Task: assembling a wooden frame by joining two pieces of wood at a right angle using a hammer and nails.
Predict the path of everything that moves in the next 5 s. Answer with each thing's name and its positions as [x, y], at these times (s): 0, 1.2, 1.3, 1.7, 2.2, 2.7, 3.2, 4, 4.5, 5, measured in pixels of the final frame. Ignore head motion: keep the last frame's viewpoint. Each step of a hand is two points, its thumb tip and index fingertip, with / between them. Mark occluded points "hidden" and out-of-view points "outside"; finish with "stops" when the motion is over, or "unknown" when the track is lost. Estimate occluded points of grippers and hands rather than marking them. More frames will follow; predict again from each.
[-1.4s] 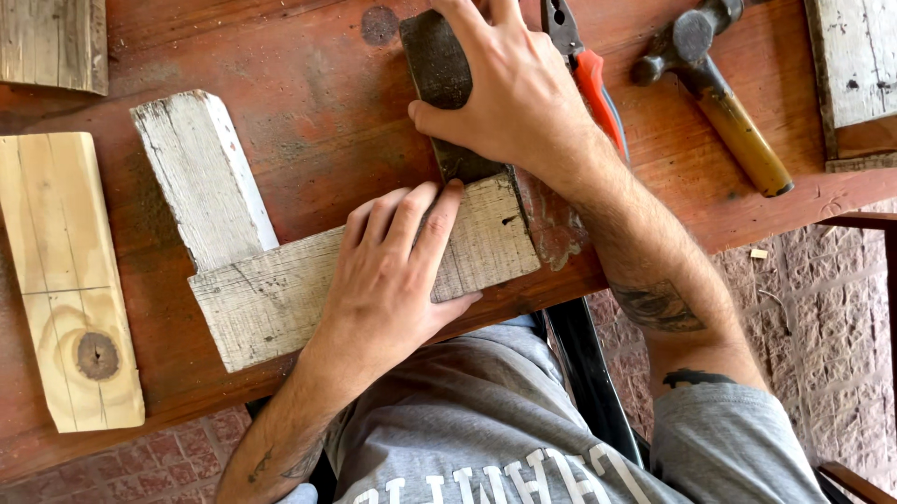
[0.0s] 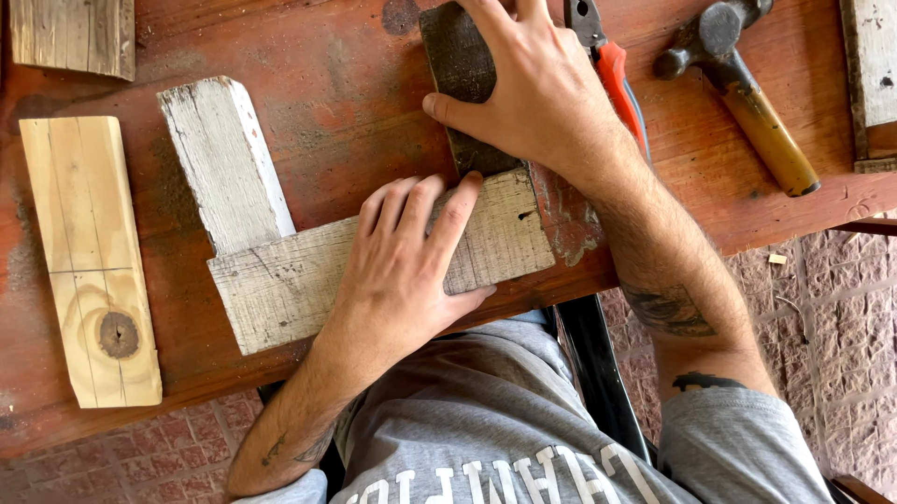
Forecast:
left hand: [490, 294]/[475, 182] [489, 293]/[482, 181] [489, 294]/[482, 182] [488, 294]/[482, 182] [489, 295]/[482, 183] [491, 299]/[484, 182] [491, 298]/[484, 182] [488, 297]/[484, 182] [490, 296]/[482, 181] [485, 313]/[443, 166]
right hand: [431, 101]/outside [433, 102]/outside [433, 101]/outside [435, 98]/[462, 3] [437, 100]/[464, 9] [436, 103]/[465, 9] [438, 107]/[471, 6] [436, 107]/[469, 5] [435, 107]/[466, 0] [442, 67]/outside

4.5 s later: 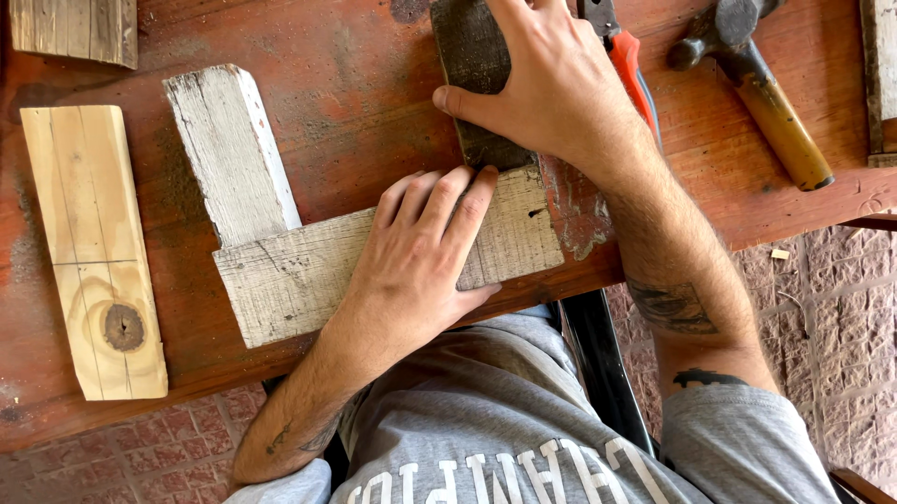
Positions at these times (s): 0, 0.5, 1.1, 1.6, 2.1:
left hand: [497, 290]/[492, 173] [494, 307]/[453, 157] [95, 279]/[120, 250] [89, 108]/[127, 86] [122, 75]/[91, 88]
right hand: [444, 97]/outside [452, 55]/outside [476, 27]/outside [469, 46]/outside [489, 14]/outside

